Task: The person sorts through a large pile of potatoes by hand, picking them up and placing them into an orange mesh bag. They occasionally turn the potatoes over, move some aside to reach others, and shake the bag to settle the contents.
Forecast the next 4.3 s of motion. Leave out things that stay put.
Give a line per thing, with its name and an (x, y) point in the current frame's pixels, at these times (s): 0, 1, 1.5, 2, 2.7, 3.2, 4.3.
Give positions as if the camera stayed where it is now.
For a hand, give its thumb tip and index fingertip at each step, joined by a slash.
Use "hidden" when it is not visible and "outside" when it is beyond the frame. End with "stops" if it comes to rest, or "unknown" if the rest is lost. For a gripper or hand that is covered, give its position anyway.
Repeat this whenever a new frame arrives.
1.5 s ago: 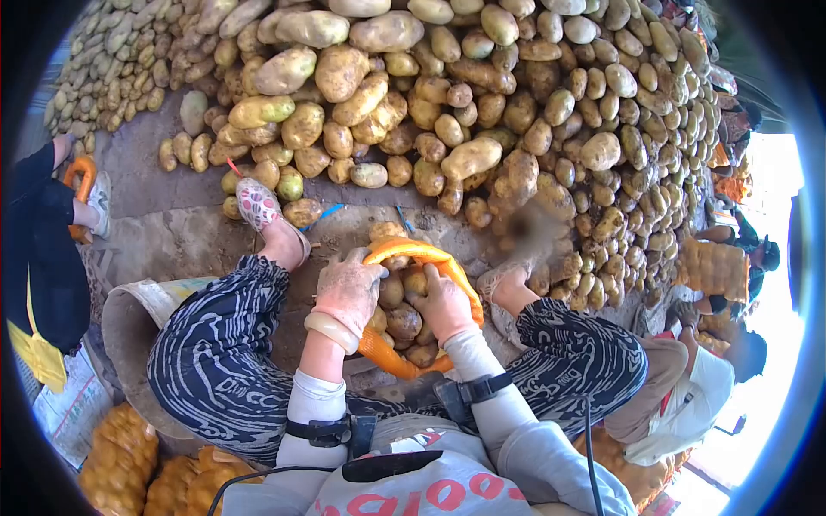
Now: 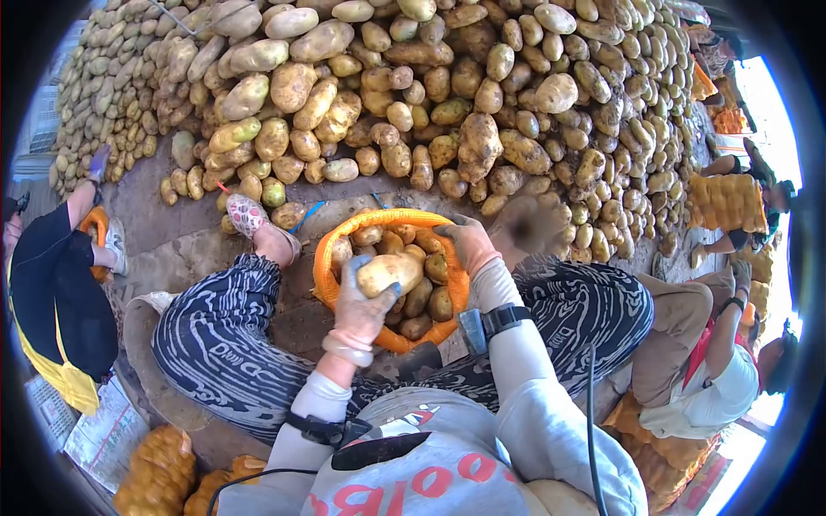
long pale yellow potato: (390, 273) (436, 248) stops
oblong tan potato: (421, 168) (423, 174) (428, 176) (406, 229) hidden hidden hidden
oval golden potato: (396, 159) (396, 159) (396, 159) (396, 159) (396, 159) (391, 163) (390, 247)
left hand: (401, 287)/(371, 259) (422, 249)/(415, 243) (384, 228)/(398, 232) (391, 229)/(400, 227) (413, 221)/(408, 234) (430, 238)/(413, 237) (428, 274)/(435, 263)
right hand: (435, 227)/(436, 220) (417, 164)/(417, 143) (429, 166)/(425, 151) (405, 227)/(397, 201) (389, 161)/(394, 147) (383, 150)/(384, 128) (404, 257)/(382, 220)

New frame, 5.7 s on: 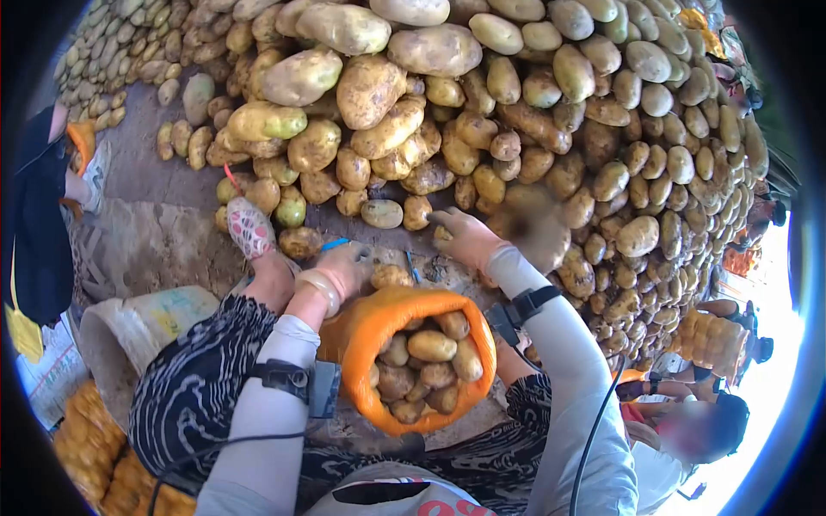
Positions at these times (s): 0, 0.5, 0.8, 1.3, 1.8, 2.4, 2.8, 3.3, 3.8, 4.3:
orange mesh bag: (413, 359) (413, 359) (413, 359) (413, 359) (413, 359) (413, 359) (413, 359) (409, 367) (403, 392) (364, 300)
mottled tan potato: (391, 276) (396, 280) (382, 268) (399, 274) (382, 232) (410, 386) (425, 378) (425, 378) (425, 378) hidden
small round potato: (416, 213) (412, 222) (405, 221) (440, 265) (498, 341) hidden hidden hidden hidden hidden
pale greenish oval potato: (381, 213) (381, 213) (381, 213) (372, 211) (493, 279) (448, 390) hidden hidden hidden hidden
left hand: (370, 265)/(369, 249) (384, 297)/(391, 260) (377, 284)/(378, 252) (402, 288)/(401, 261) (379, 239)/(377, 210) (409, 398)/(403, 345) (398, 378)/(387, 350) (352, 393)/(339, 377) (321, 439)/(306, 404) (280, 336)/(265, 306)
right hand: (435, 242)/(433, 217) (414, 233)/(420, 202) (404, 234)/(407, 202) (386, 224)/(384, 197) (472, 314)/(485, 266) (450, 396)/(453, 379) (435, 414)/(443, 392) (468, 387)/(474, 367) (520, 389)/(523, 363) (452, 279)/(453, 263)

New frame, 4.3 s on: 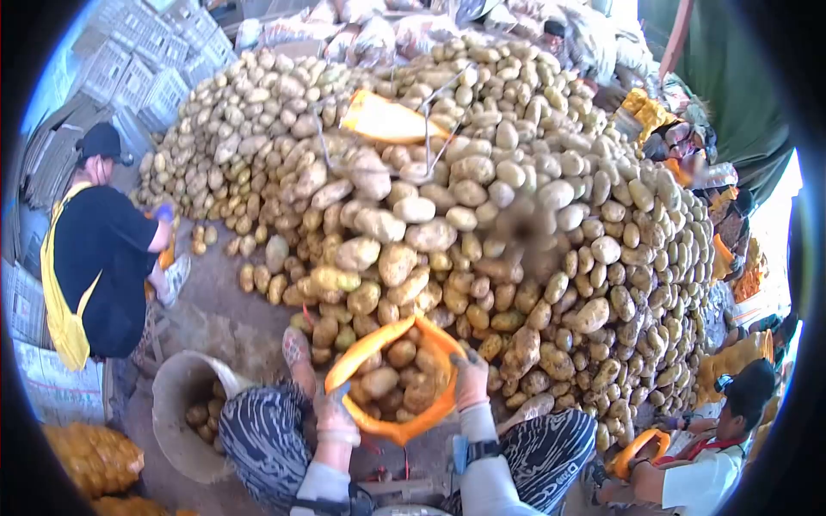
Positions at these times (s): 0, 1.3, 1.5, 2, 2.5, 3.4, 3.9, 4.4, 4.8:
orange mesh bag: (398, 378) (391, 377) (391, 377) (391, 377) (391, 377) (391, 377) (390, 381) stops
smooth pale oval potato: (414, 209) (414, 209) (414, 209) (414, 209) (414, 209) (414, 209) (421, 230) (425, 390) (357, 407)
left hand: (348, 384)/(340, 370) (434, 495)/(438, 486) (426, 493)/(429, 488) (443, 481)/(441, 485) (472, 458)/(469, 455) (349, 357)/(338, 341) (349, 370)/(321, 354) (342, 391)/(338, 392) (338, 388)/(339, 390)
right hand: (448, 355)/(449, 349) (509, 488)/(514, 455) (496, 418)/(495, 385) (443, 346)/(444, 322) (442, 364)/(439, 341) (423, 236)/(420, 219) (417, 233)/(428, 214) (428, 385)/(432, 368) (354, 418)/(360, 390)

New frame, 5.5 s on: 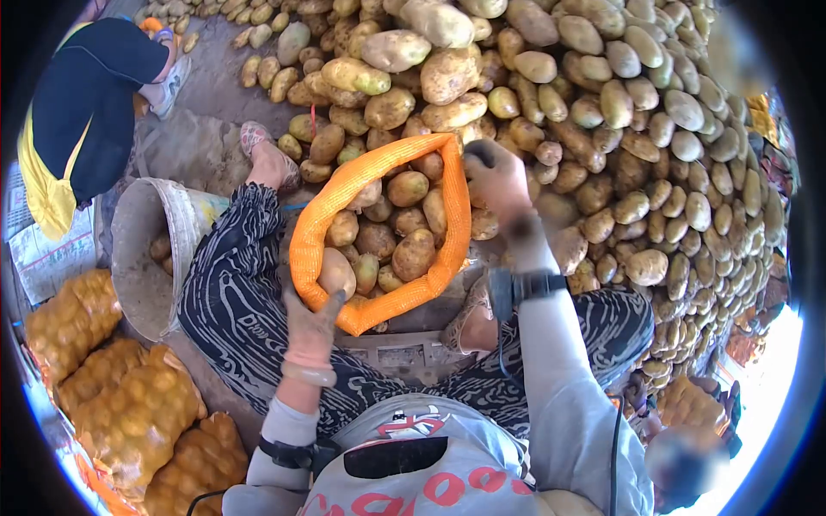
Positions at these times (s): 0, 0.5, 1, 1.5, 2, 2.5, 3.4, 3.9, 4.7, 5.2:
orange mesh bag: (381, 232) (377, 224) (383, 235) (383, 234) (383, 228) (378, 233) (377, 244) stops
oval yellowish potato: (475, 165) (363, 245) (376, 230) stops
long brownish potato: (492, 196) (492, 196) (485, 188) (497, 203) (399, 263) (382, 280) (361, 301) stops
golden oblong potato: hidden hidden hidden hidden hidden hidden (494, 179) (399, 299) (412, 304) (412, 304)
brown oval potato: hidden hidden hidden hidden hidden hidden hidden hidden (544, 147) (361, 268)
left hand: (344, 294)/(305, 265) (340, 279)/(325, 269) (340, 280)/(335, 273) (338, 279)/(337, 277) (336, 275)/(340, 281) (329, 283)/(325, 278) (395, 334)/(399, 327) (391, 339)/(398, 335) (378, 300)/(359, 268) (339, 292)/(314, 255)
right hand: (459, 164)/(460, 160) (361, 283)/(354, 259) (483, 180)/(488, 167) (492, 194)/(499, 182) (423, 280)/(421, 224) (346, 301)/(347, 263) (480, 204)/(484, 167) (394, 313)/(391, 302) (528, 151)/(538, 142) (365, 272)/(356, 251)

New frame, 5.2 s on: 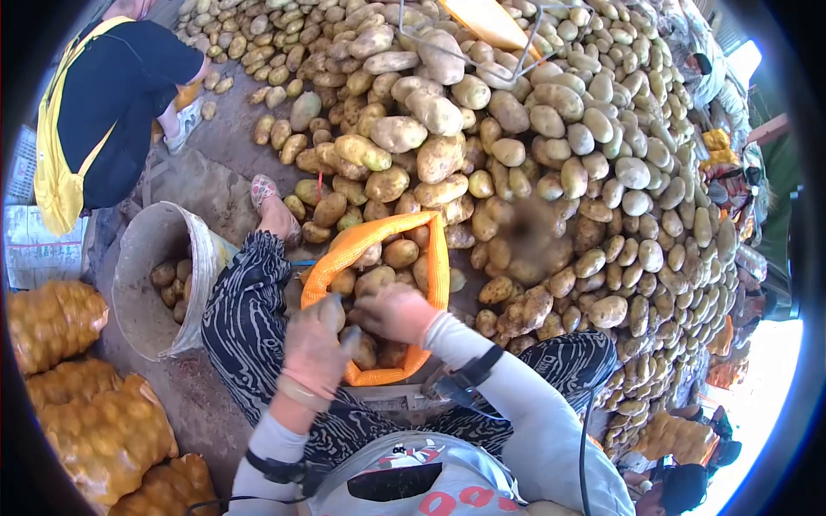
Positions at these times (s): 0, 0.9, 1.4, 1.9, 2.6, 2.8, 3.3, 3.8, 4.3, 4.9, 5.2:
orange mesh bag: (377, 297) (377, 297) (393, 302) (393, 296) (398, 295) (398, 295) (394, 302) stops
large long pale potato: (434, 111) (408, 171) (368, 275) (430, 319) (448, 320) stops
spotted yellow potato: hidden hidden hidden hidden hidden hidden (473, 232) (410, 280) stops
slim yellow-brown potato: hidden hidden hidden hidden hidden hidden hidden (454, 264) (471, 223) (412, 317) (412, 317)
small yellow-green potato: hidden hidden hidden hidden hidden hidden hidden (453, 293) (453, 293) (465, 269) (471, 258)
left hand: (352, 328)/(334, 295) (362, 232)/(341, 189) (364, 272)/(356, 249) (431, 348)/(426, 294) (441, 342)/(433, 307) (408, 344)/(405, 302) (354, 268)/(346, 244) (345, 263)/(343, 253) (350, 264)/(347, 252) (353, 264)/(347, 252) (347, 258)/(342, 245)
right hand: (369, 316)/(361, 299) (431, 165)/(415, 154) (452, 313)/(452, 304) (461, 320)/(460, 308) (486, 273)/(487, 264) (464, 287)/(463, 280) (458, 241)/(478, 214) (463, 257)/(457, 244) (466, 235)/(471, 213) (444, 300)/(441, 282) (457, 271)/(466, 250)

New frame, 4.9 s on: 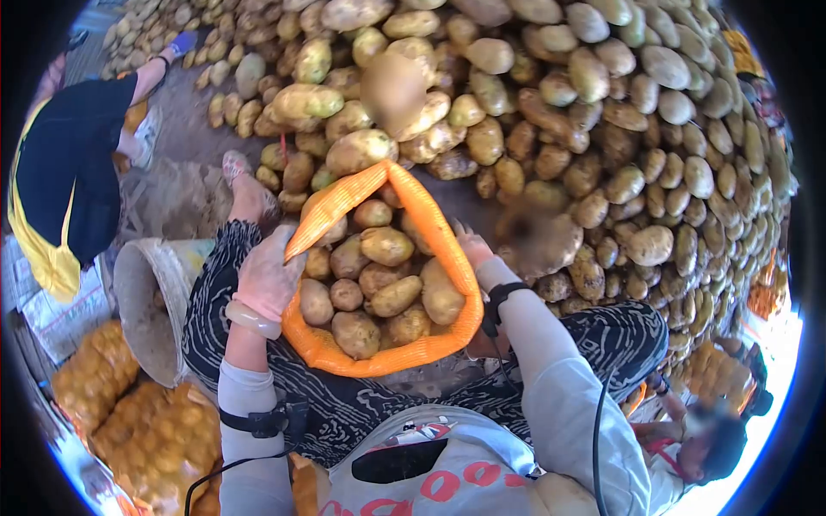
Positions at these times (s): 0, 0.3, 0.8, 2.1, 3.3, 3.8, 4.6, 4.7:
orange mesh bag: (382, 271) (380, 269) (381, 271) (385, 270) (360, 272) (341, 273) (367, 265) (361, 267)
large mottled pale potato: (361, 151) (361, 151) (361, 151) (323, 173) (286, 264) (286, 264) (286, 264) hidden
long yellow-green potato: (307, 103) (307, 103) (307, 103) (307, 103) (307, 103) (289, 100) (316, 228) (308, 198)
left hand: (305, 250)/(297, 237) (298, 244)/(290, 230) (294, 258)/(297, 249) (325, 254)/(305, 238) (280, 259)/(267, 238) (275, 252)/(258, 234) (300, 189)/(297, 180) (290, 192)/(286, 186)
right hand: (452, 244)/(445, 222) (455, 213)/(463, 184) (366, 252)/(344, 232) (375, 167)/(342, 153) (306, 148)/(315, 129) (297, 115)/(310, 86) (311, 257)/(342, 202) (287, 229)/(333, 198)

